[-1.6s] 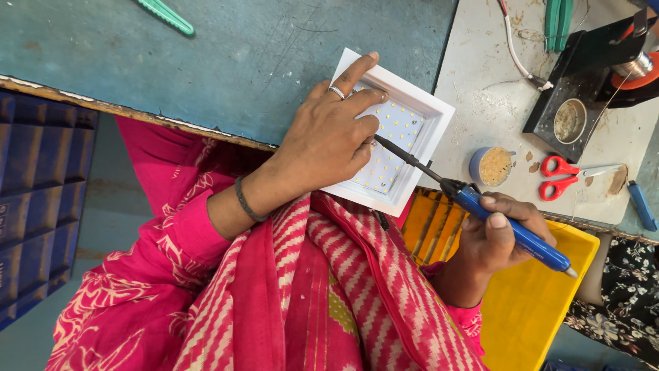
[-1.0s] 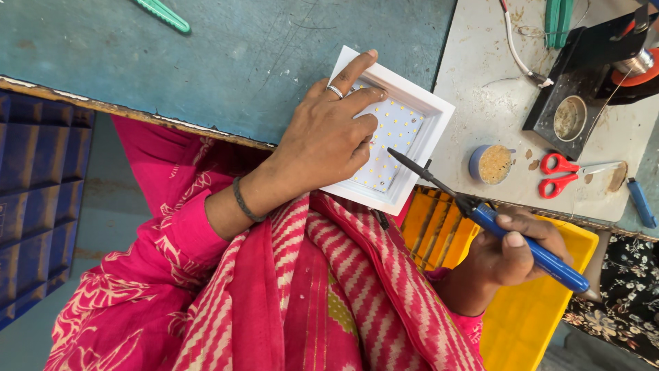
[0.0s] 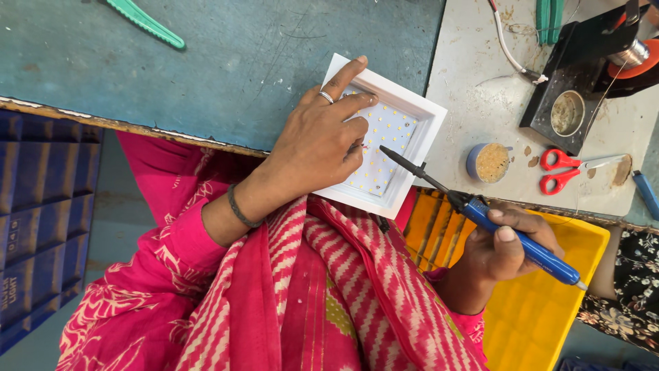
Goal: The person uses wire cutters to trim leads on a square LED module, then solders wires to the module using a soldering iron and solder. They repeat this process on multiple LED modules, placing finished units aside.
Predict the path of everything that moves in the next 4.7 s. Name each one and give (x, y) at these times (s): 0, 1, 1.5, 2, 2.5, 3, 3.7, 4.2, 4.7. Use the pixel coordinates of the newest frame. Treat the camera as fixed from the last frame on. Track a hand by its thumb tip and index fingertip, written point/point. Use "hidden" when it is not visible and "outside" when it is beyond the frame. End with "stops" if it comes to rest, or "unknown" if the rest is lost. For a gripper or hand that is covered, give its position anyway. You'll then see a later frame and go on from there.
blue soldering iron: (480, 214) (558, 244) (550, 217) (540, 189) (435, 131) (427, 147) (436, 148) stops
white square LED module: hidden outside outside outside (412, 114) (398, 117) (408, 130) (421, 132) (426, 131)
right hand: (509, 230)/(513, 222) (548, 257)/(556, 262) (587, 257)/(575, 241) (527, 253)/(544, 220) (400, 172)/(426, 153) (392, 183)/(414, 170) (398, 187)/(422, 177) stops

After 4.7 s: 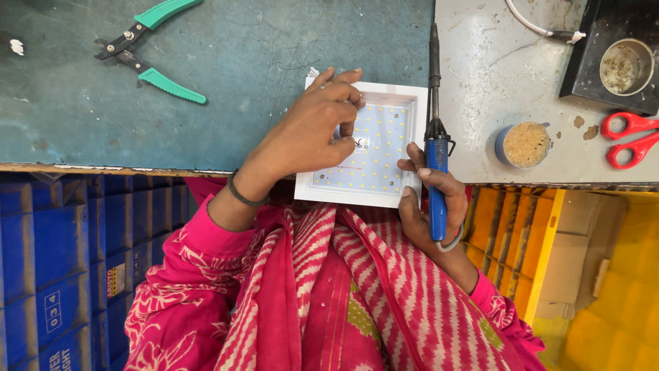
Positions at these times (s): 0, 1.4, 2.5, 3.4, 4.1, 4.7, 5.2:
blue soldering iron: (437, 144) (437, 151) (605, 130) (462, 124) (459, 126) (556, 136) (624, 140)
white square LED module: (362, 143) (363, 134) (371, 125) (322, 135) (324, 134) (331, 131) (345, 129)
small round flux tin: (524, 145) (524, 145) (524, 145) (399, 160) (399, 162) (471, 156) (525, 142)
left hand: (346, 142)/(338, 140) (363, 157)/(361, 155) (359, 149)/(351, 149) (363, 152)/(357, 142) (365, 151)/(361, 139) (365, 150)/(357, 143) (364, 147)/(355, 147)
right hand: (408, 188)/(424, 174) (408, 188)/(426, 179) (487, 158)/(564, 146) (389, 183)/(425, 158) (388, 184)/(423, 158) (446, 175)/(522, 165) (511, 159)/(587, 155)

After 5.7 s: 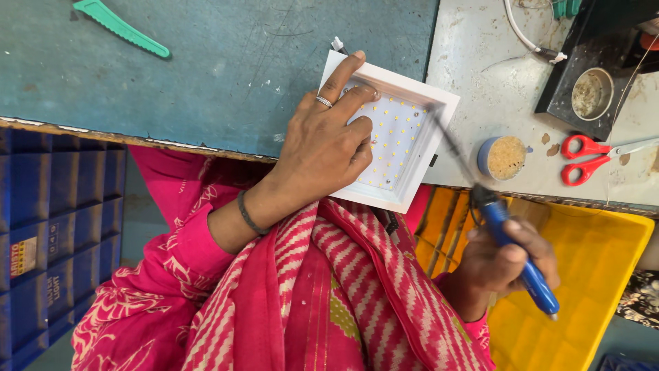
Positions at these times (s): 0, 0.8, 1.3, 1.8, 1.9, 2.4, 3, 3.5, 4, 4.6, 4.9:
blue soldering iron: (494, 214) (462, 218) (477, 219) (468, 211) (466, 210) (488, 200) (605, 198) (590, 174) (573, 147) (483, 150) (472, 148)
white square LED module: (384, 132) (381, 132) (380, 131) (380, 129) (380, 129) (385, 130) (371, 10) outside (410, 20) (392, 159) (402, 163)
left hand: (364, 140)/(357, 138) (363, 144)/(355, 138) (363, 142)/(353, 139) (361, 140)/(355, 136) (361, 141)/(355, 136) (384, 130)/(375, 121) (440, 72)/outside (393, 67)/(427, 42) (348, 12)/outside (361, 122)/(389, 110) (397, 163)/(405, 151)
right hand: (520, 256)/(524, 230) (488, 240)/(482, 228) (507, 242)/(505, 233) (497, 232)/(494, 221) (496, 232)/(493, 220) (513, 217)/(505, 201) (595, 229)/(591, 201) unknown

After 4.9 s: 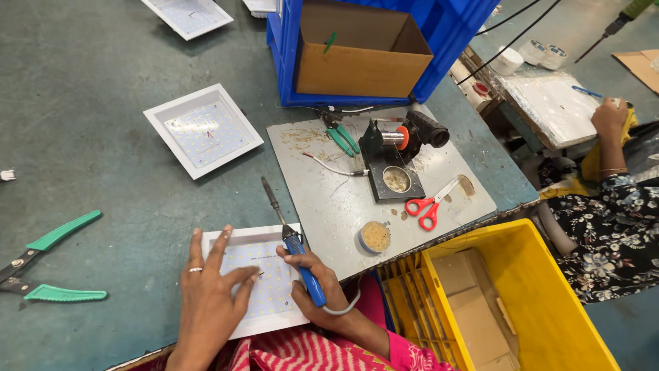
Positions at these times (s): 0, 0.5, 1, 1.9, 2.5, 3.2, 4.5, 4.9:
blue soldering iron: (295, 245) (299, 246) (300, 244) (312, 237) (312, 240) (367, 239) (411, 230) (401, 224)
white square LED module: (257, 278) (253, 286) (251, 281) (267, 267) (266, 271) (267, 272) (272, 276) (274, 274)
small round flux tin: (374, 237) (374, 237) (374, 237) (374, 237) (374, 237) (374, 237) (388, 242) (386, 241)
left hand: (255, 280)/(257, 270) (253, 290)/(254, 283) (246, 282)/(238, 283) (273, 272)/(274, 266) (270, 272)/(262, 272) (269, 271)/(261, 272) (265, 290)/(263, 290) (267, 290)/(265, 287)
right hand: (299, 285)/(289, 260) (297, 288)/(291, 262) (296, 285)/(294, 259) (307, 275)/(305, 248) (305, 278)/(305, 252) (350, 262)/(354, 251) (373, 262)/(407, 238) (367, 257)/(398, 232)

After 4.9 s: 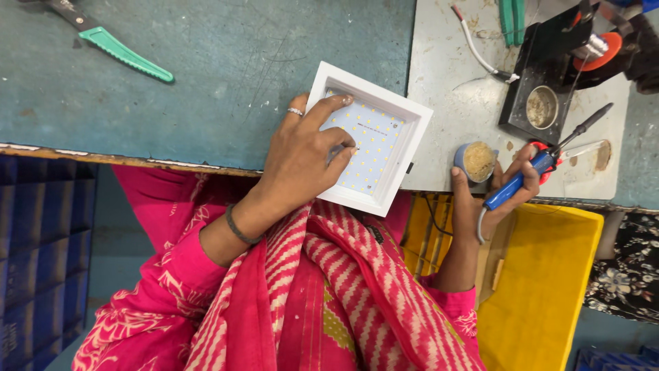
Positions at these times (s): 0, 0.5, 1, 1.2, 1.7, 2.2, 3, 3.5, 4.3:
blue soldering iron: (543, 162) (472, 140) (436, 132) (434, 131) (435, 130) (522, 147) outside outside outside
white square LED module: (362, 139) (359, 138) (356, 137) (354, 136) (354, 136) (356, 140) (360, 143) (333, 134) (320, 130)
small round flux tin: (476, 162) (397, 164) (368, 161) (367, 160) (369, 159) (460, 143) (471, 139) stops
left hand: (347, 153)/(345, 148) (346, 157)/(342, 149) (342, 157)/(339, 146) (342, 157)/(339, 145) (342, 155)/(337, 146) (348, 148)/(346, 139) (359, 153)/(354, 145) (332, 136)/(326, 127) (320, 120)/(318, 108)
right hand: (453, 170)/(519, 167) (384, 188)/(450, 163) (364, 186)/(412, 160) (363, 186)/(410, 159) (364, 184)/(414, 155) (440, 160)/(506, 147) outside (579, 113)/(571, 99) (182, 89)/outside

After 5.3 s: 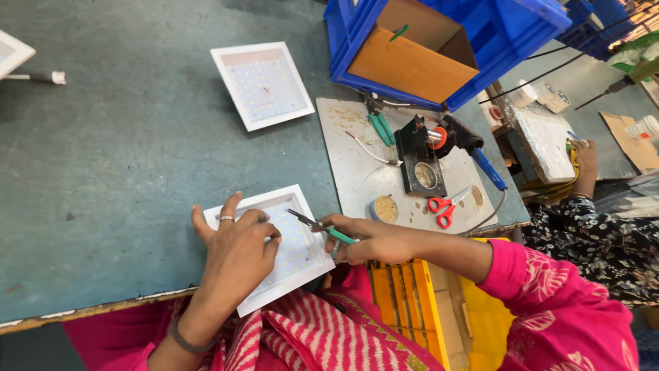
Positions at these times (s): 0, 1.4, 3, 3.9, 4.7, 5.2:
white square LED module: (272, 247) (269, 249) (286, 226) (283, 205) (299, 204) (299, 204)
green-handled wire cutters: (329, 231) (319, 257) (215, 196) stops
left hand: (275, 242)/(275, 237) (270, 249)/(267, 250) (287, 226)/(286, 221) (282, 207)/(279, 205) (400, 307)/(399, 278) (421, 278)/(421, 260)
right hand: (347, 260)/(314, 234) (343, 274)/(315, 270) (277, 186)/(275, 181) (457, 252)/(429, 254) (405, 287)/(394, 280) (377, 306)/(374, 301)

